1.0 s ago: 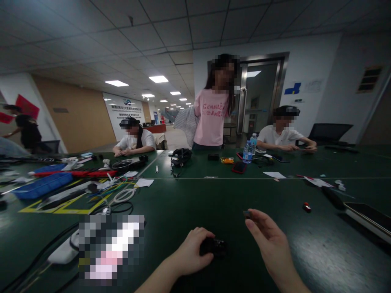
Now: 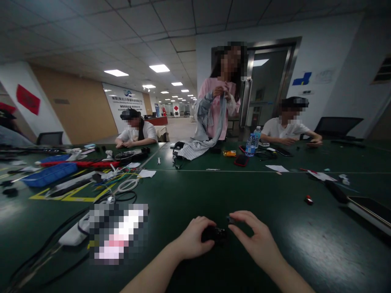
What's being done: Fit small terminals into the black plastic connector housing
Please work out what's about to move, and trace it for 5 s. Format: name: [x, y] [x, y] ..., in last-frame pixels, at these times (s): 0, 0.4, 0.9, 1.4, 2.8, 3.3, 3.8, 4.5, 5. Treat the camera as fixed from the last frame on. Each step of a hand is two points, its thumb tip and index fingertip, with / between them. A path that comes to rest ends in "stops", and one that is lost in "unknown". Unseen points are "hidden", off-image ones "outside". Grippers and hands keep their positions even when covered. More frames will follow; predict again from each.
small gray terminal piece: [230, 219] [220, 233] [219, 239] [219, 239] hidden hidden hidden hidden hidden
right hand: [232, 225]/[229, 217] [224, 239]/[218, 231] [222, 245]/[216, 241] [223, 248]/[216, 238] [224, 247]/[217, 244] [224, 247]/[218, 244] [224, 248]/[219, 245] [224, 247]/[219, 244] [225, 247]/[219, 241]

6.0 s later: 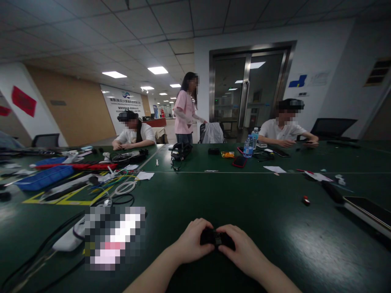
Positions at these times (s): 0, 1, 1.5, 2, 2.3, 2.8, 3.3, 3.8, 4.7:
black plastic connector housing: [212, 237] [213, 236] [213, 237] [213, 237] [214, 236] [214, 233] stops
small gray terminal piece: [218, 241] [218, 239] [218, 239] [218, 239] [218, 239] [217, 235] stops
left hand: [211, 249]/[213, 232] [212, 250]/[216, 228] [212, 248]/[216, 231] [212, 248]/[216, 232] [212, 247]/[216, 232] [211, 244]/[215, 227] [210, 242]/[210, 220] [209, 240]/[211, 219] [213, 248]/[212, 221]
right hand: [222, 249]/[216, 235] [224, 247]/[217, 231] [223, 248]/[216, 232] [223, 247]/[217, 232] [223, 247]/[216, 232] [223, 244]/[219, 227] [223, 239]/[218, 224] [223, 237]/[220, 219] [221, 237]/[217, 222]

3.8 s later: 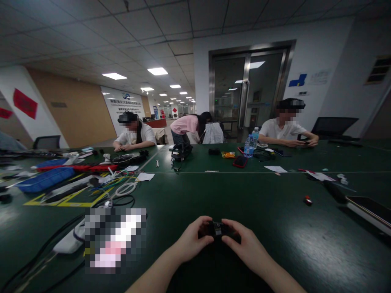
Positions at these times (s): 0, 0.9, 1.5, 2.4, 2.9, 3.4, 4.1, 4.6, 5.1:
black plastic connector housing: [214, 230] [214, 232] [212, 235] stops
small gray terminal piece: [218, 232] [217, 234] [217, 237] [219, 241] [220, 239] [227, 223] [245, 211] [249, 207] [244, 208]
left hand: [211, 241]/[212, 220] [215, 250]/[213, 222] [216, 250]/[214, 230] [216, 252]/[218, 232] [215, 252]/[218, 233] [215, 253]/[218, 233] [215, 252]/[217, 231] [216, 252]/[217, 232] [214, 248]/[212, 221]
right hand: [225, 238]/[221, 220] [222, 239]/[218, 223] [221, 245]/[214, 234] [222, 246]/[218, 241] [222, 243]/[219, 237] [229, 228]/[225, 216] [244, 215]/[243, 209] [250, 210]/[250, 204] [244, 214]/[244, 207]

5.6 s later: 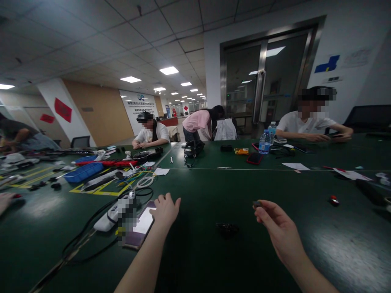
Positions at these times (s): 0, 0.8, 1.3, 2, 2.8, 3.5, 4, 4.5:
small gray terminal piece: [257, 204] [252, 206] [254, 206] [241, 218] [233, 228] stops
left hand: [178, 199]/[170, 197] [227, 236]/[222, 215] [227, 245]/[227, 224] [229, 241]/[230, 220] [229, 239]/[231, 219] [230, 242]/[231, 222] stops
right hand: [258, 209]/[257, 202] [252, 210]/[251, 204] [254, 211]/[254, 204] [244, 223]/[241, 214] [236, 235]/[229, 227] [237, 238]/[230, 228] [238, 236]/[231, 231] [237, 236]/[229, 232]

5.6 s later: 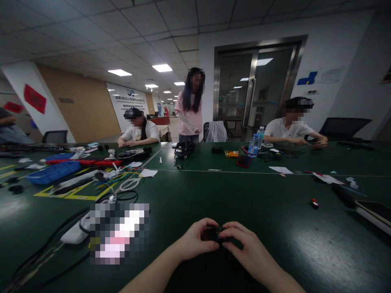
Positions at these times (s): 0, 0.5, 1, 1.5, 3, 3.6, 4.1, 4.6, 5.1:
black plastic connector housing: [213, 234] [212, 234] [216, 234] [219, 229] [215, 233] [216, 234] [219, 234] [212, 230] [213, 230]
small gray terminal piece: [220, 238] [220, 237] [220, 236] [223, 231] [222, 237] [226, 234] [240, 216] [256, 208] [263, 203]
right hand: [226, 243]/[218, 239] [226, 243]/[218, 236] [225, 243]/[221, 224] [226, 238]/[222, 223] [224, 245]/[221, 236] [227, 239]/[225, 232] [241, 222]/[238, 210] [259, 211]/[257, 204] [267, 204]/[262, 200]

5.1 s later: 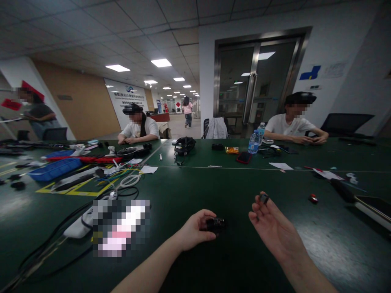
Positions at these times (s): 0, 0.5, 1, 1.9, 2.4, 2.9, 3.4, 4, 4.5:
small gray terminal piece: [263, 198] [264, 199] [261, 199] [250, 203] [230, 215] [219, 228] [218, 236] stops
right hand: [267, 199]/[262, 195] [269, 200]/[264, 197] [264, 201]/[261, 198] [254, 205]/[252, 198] [230, 221]/[230, 213] [222, 234]/[219, 227] [220, 240]/[214, 235] [223, 244]/[215, 230] [226, 242]/[219, 222]

